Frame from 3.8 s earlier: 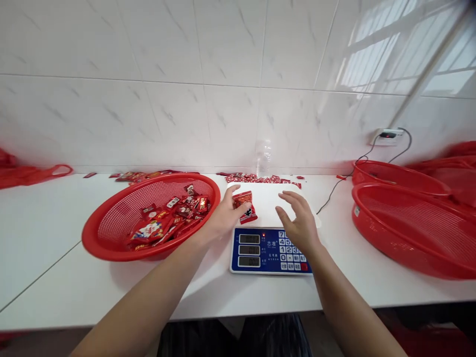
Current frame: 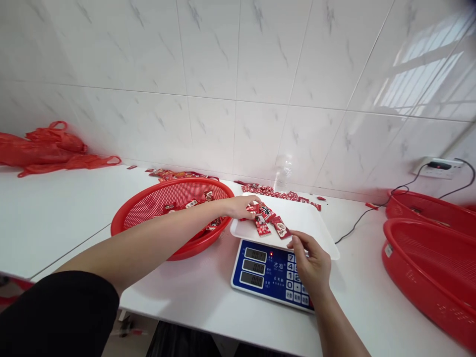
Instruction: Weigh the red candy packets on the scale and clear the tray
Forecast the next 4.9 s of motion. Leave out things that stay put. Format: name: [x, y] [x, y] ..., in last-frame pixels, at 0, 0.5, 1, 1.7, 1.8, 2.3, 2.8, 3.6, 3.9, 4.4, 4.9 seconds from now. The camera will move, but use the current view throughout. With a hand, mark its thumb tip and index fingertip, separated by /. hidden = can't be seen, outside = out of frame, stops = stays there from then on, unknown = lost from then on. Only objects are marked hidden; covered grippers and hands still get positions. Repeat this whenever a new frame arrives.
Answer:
small red candy packet with gold label: [252, 209] [247, 218] stops
left hand: [256, 219]/[262, 205] [230, 199]/[229, 192] unknown
right hand: [295, 239]/[293, 230] [300, 251]/[327, 225] [295, 249]/[313, 223] [298, 247]/[312, 224] [298, 246]/[310, 224] [297, 247]/[308, 224] [298, 243]/[305, 223] [301, 239]/[308, 220] [303, 238]/[311, 218] [303, 238]/[310, 219] [294, 245]/[316, 225]

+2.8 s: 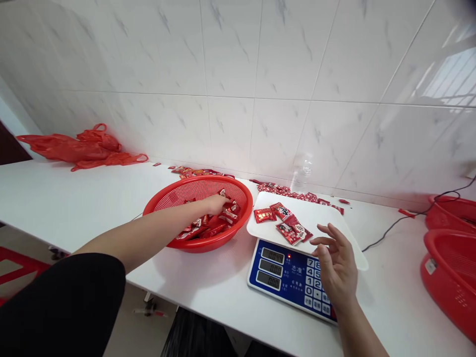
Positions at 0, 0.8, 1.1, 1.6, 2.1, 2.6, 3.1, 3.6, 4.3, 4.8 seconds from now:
bunch of small red candy packets: [293, 230] [293, 230] [293, 230] [293, 230] [294, 224] [286, 222] [289, 220] [289, 219] [290, 220] [288, 216]
right hand: [320, 247]/[329, 226] [324, 243]/[332, 223] [326, 241]/[336, 221] [326, 241]/[334, 222] [316, 248]/[343, 229] [300, 242]/[300, 228] [291, 251]/[292, 228] [317, 243]/[318, 226] [314, 242]/[318, 226] [312, 251]/[310, 246]

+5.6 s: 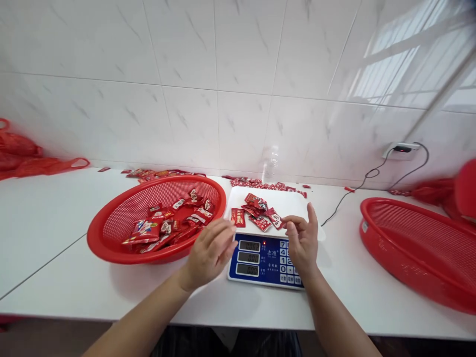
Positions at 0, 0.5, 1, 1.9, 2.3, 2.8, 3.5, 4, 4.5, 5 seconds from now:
bunch of small red candy packets: [260, 211] [260, 211] [256, 212] [253, 214] [258, 217] [264, 220] [263, 215] [260, 216] [260, 215] [243, 206]
left hand: [230, 243]/[236, 229] [225, 243]/[227, 230] [224, 238]/[224, 222] [225, 245]/[221, 219] [225, 245]/[222, 220] [222, 242]/[222, 219] [224, 245]/[225, 222] stops
right hand: [290, 226]/[309, 205] [305, 198]/[305, 186] [274, 222]/[269, 211] [263, 178]/[263, 170] [229, 227]/[229, 216] [242, 201]/[243, 202] [279, 216]/[276, 203] [276, 229]/[269, 218] [264, 229]/[262, 209] [231, 224]/[233, 205]

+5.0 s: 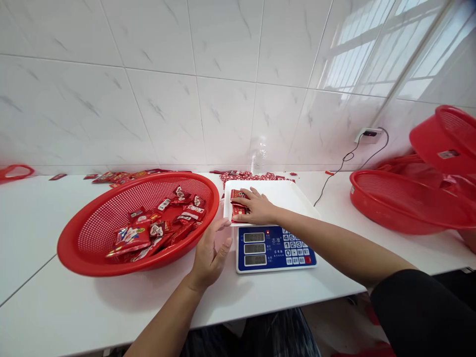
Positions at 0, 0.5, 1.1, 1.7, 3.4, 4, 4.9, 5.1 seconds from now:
bunch of small red candy packets: [241, 199] [240, 201] [296, 169] hidden hidden hidden [399, 216] [399, 216]
red packet with large gold characters: hidden hidden hidden hidden hidden [179, 212] [256, 202] [256, 202]
left hand: [228, 239]/[228, 221] [226, 239]/[227, 223] [225, 236]/[227, 223] [226, 234]/[229, 222] [183, 251]/[190, 228] [179, 221]/[181, 214] [248, 171]/[244, 168] [253, 175]/[251, 176]
right hand: [233, 220]/[231, 200] [236, 205]/[235, 198] [292, 164]/[294, 166] [357, 188]/[367, 184] [281, 229]/[273, 218] [262, 245]/[256, 240] [275, 229]/[271, 221] [269, 227]/[276, 208]

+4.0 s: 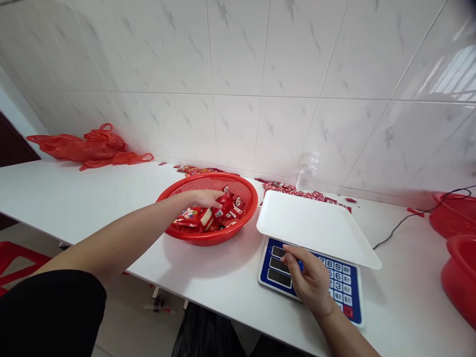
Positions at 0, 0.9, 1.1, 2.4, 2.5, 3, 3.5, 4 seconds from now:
red packet with large gold characters: [224, 202] [298, 214] stops
large red snack packet with cartoon: hidden [276, 196] [281, 202] [299, 234] [298, 234] [297, 234] [349, 219] [351, 214]
bunch of red and white candy packets: hidden hidden hidden hidden [232, 205] [237, 209] [256, 206] [282, 203]
left hand: [223, 209]/[225, 204] [291, 181]/[288, 176] [295, 186]/[293, 186] [232, 205]/[231, 203] [233, 207]/[230, 204] [238, 222]/[240, 211] unknown
right hand: [289, 257]/[283, 249] [307, 246]/[304, 237] [301, 242]/[313, 224] [306, 254]/[314, 242] [305, 254]/[313, 241] [305, 254]/[312, 241] [355, 233]/[361, 232] [361, 229]/[365, 227]

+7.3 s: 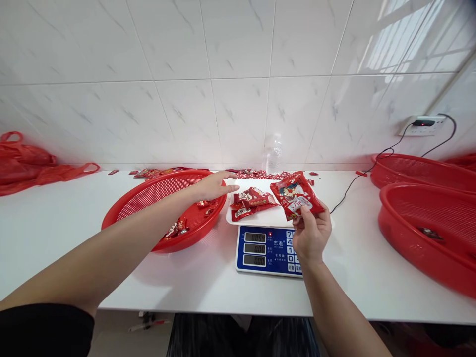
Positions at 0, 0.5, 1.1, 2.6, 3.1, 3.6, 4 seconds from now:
large red snack packet with cartoon: [296, 195] [299, 196] [296, 195] [206, 230] [209, 230] [208, 229] [210, 224]
left hand: [238, 189]/[237, 182] [222, 228]/[224, 223] [223, 232]/[223, 224] [213, 230]/[215, 214] [214, 228]/[217, 215] [215, 226]/[219, 216] [214, 222]/[216, 209]

